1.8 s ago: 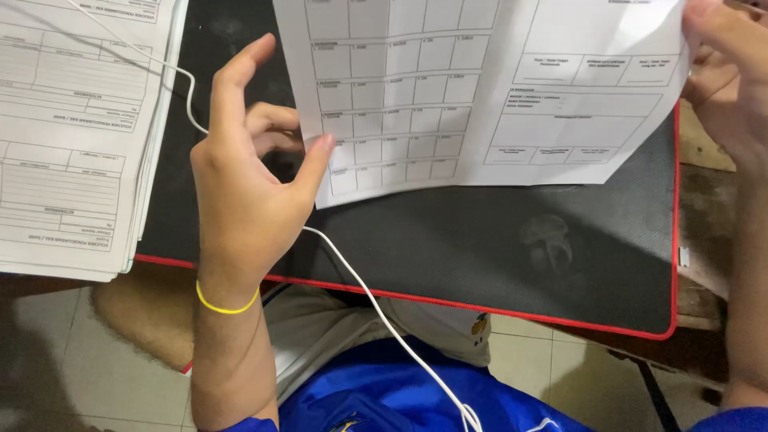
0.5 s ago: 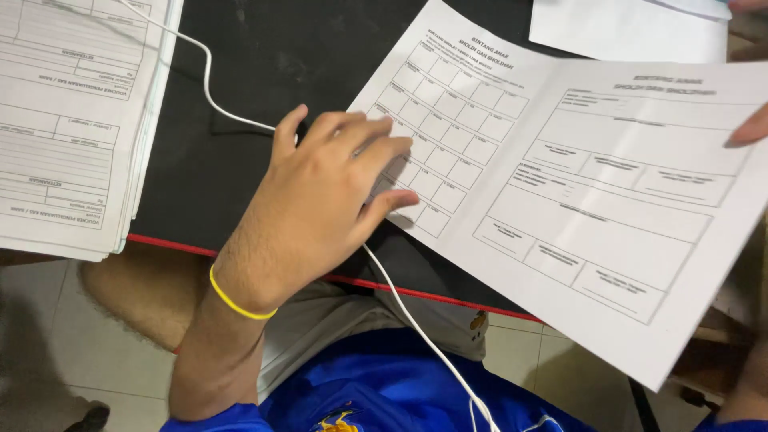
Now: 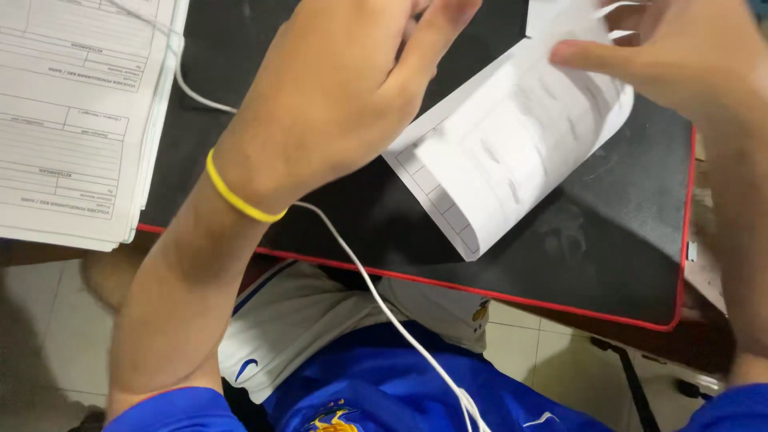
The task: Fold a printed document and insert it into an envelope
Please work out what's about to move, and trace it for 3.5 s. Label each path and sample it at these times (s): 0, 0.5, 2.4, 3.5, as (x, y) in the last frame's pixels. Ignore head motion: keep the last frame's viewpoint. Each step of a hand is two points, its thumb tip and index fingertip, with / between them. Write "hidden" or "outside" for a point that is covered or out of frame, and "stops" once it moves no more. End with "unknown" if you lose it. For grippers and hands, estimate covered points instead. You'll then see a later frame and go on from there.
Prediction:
printed white form sheet: (510, 138) (486, 147) (561, 14) (547, 172)
left hand: (470, 8)/(420, 55) (503, 77)/(481, 44) outside (569, 121)/(579, 67)
right hand: (566, 48)/(603, 20) (545, 90)/(564, 27) (653, 91)/outside (671, 66)/(658, 66)

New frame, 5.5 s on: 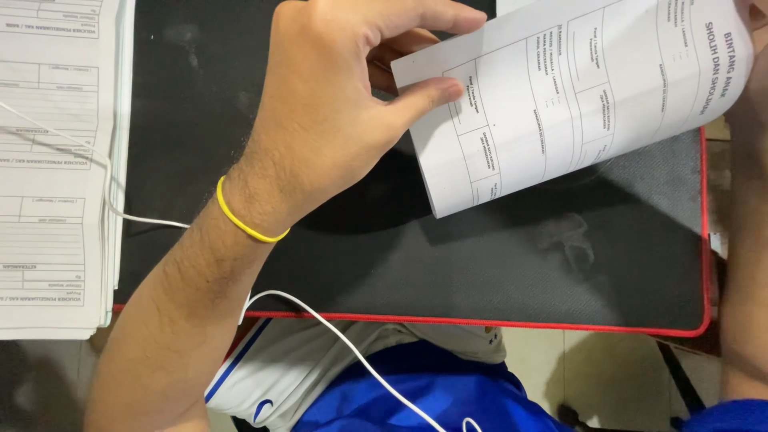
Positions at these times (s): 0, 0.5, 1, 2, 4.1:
printed white form sheet: (576, 102) (579, 93) (557, 106) (452, 166) (452, 173)
left hand: (464, 90)/(476, 30) (473, 85)/(476, 18) (423, 76)/(432, 15) (350, 141)/(363, 101) (449, 234)/(377, 124)

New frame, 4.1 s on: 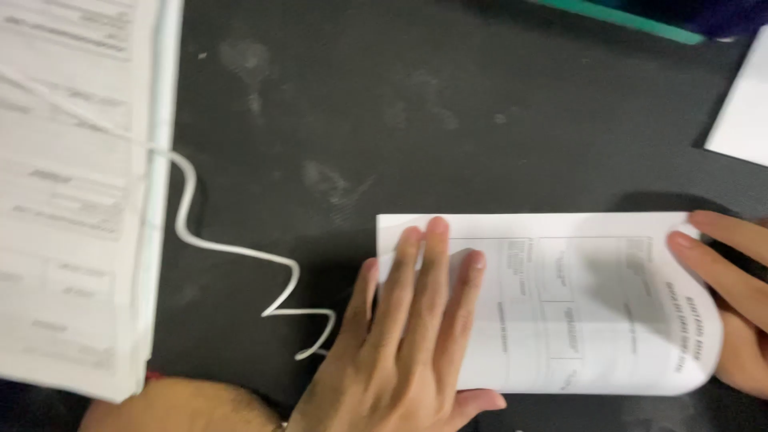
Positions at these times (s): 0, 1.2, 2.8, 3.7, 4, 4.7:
printed white form sheet: (546, 302) (548, 315) (544, 299) (543, 306) (536, 311) (529, 316)
left hand: (520, 393)/(474, 256) (453, 311)/(474, 263) (507, 389)/(461, 266) (507, 393)/(462, 268) (502, 398)/(465, 268) (460, 314)/(456, 269)
right hand: (741, 290)/(682, 263) outside/(708, 258) (740, 282)/(685, 239) (741, 289)/(681, 255) (753, 293)/(677, 252) (567, 326)/(668, 283)

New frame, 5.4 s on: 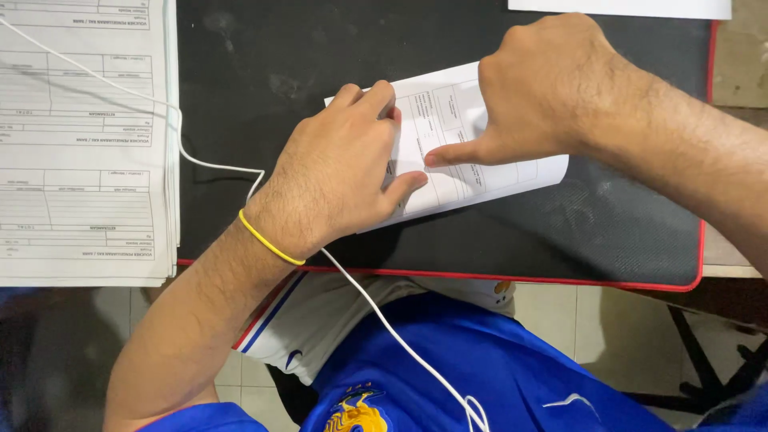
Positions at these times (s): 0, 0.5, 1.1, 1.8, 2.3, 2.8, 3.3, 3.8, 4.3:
left hand: (425, 183)/(382, 129) (422, 201)/(378, 136) (420, 217)/(384, 131) (414, 222)/(386, 123) (406, 232)/(388, 126) (379, 252)/(392, 116) stops
right hand: (426, 164)/(524, 115) (421, 193)/(524, 126) (416, 216)/(515, 131) (503, 217)/(559, 132) (554, 206)/(530, 83) (554, 206)/(533, 86) (420, 222)/(494, 139) (415, 223)/(527, 162) (494, 212)/(558, 117)

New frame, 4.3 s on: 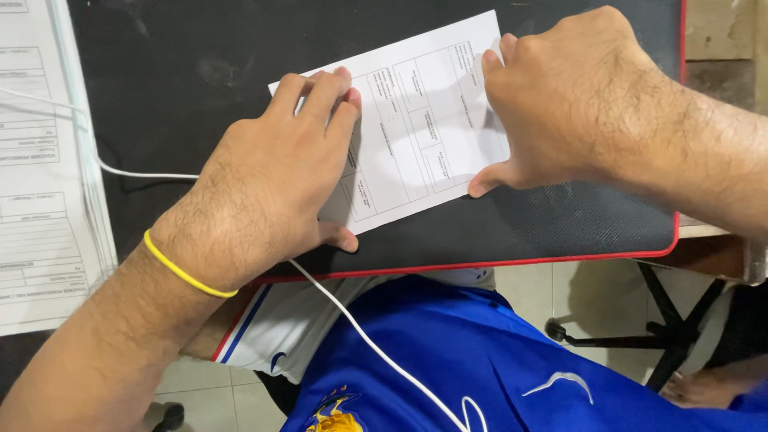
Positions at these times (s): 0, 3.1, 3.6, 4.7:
right hand: (469, 195)/(528, 85) (473, 201)/(441, 123) (469, 199)/(434, 122) (467, 127)/(445, 93)

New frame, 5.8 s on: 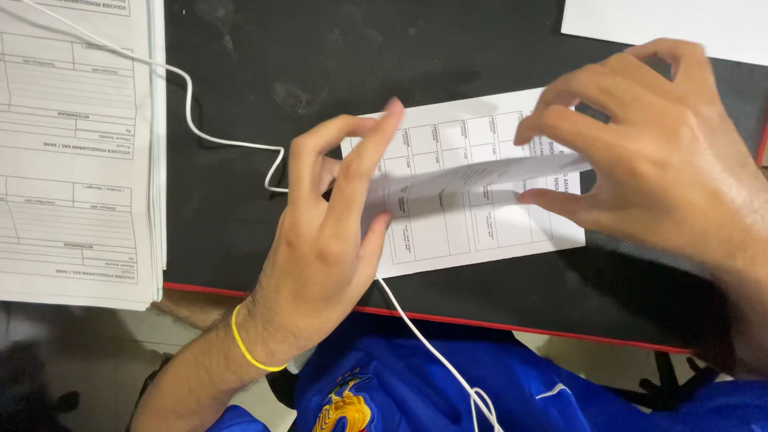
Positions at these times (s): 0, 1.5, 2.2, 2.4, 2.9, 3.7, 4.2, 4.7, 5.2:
printed white form sheet: (468, 182) (474, 182) (463, 170) (460, 165) stops
left hand: (376, 210)/(391, 117) (433, 292)/(458, 261) (420, 229)/(449, 222) (420, 215)/(453, 209) (427, 210)/(448, 201) (447, 231)/(468, 229) (437, 237)/(465, 232) (426, 239)/(460, 234) (418, 238)/(459, 233)
right hand: (522, 198)/(533, 138) (542, 222)/(540, 207) (539, 241)/(520, 207) (531, 252)/(522, 201) (534, 231)/(518, 200) (553, 218)/(530, 209) (559, 223)/(534, 204) (558, 222)/(537, 201) (556, 227)/(539, 199)

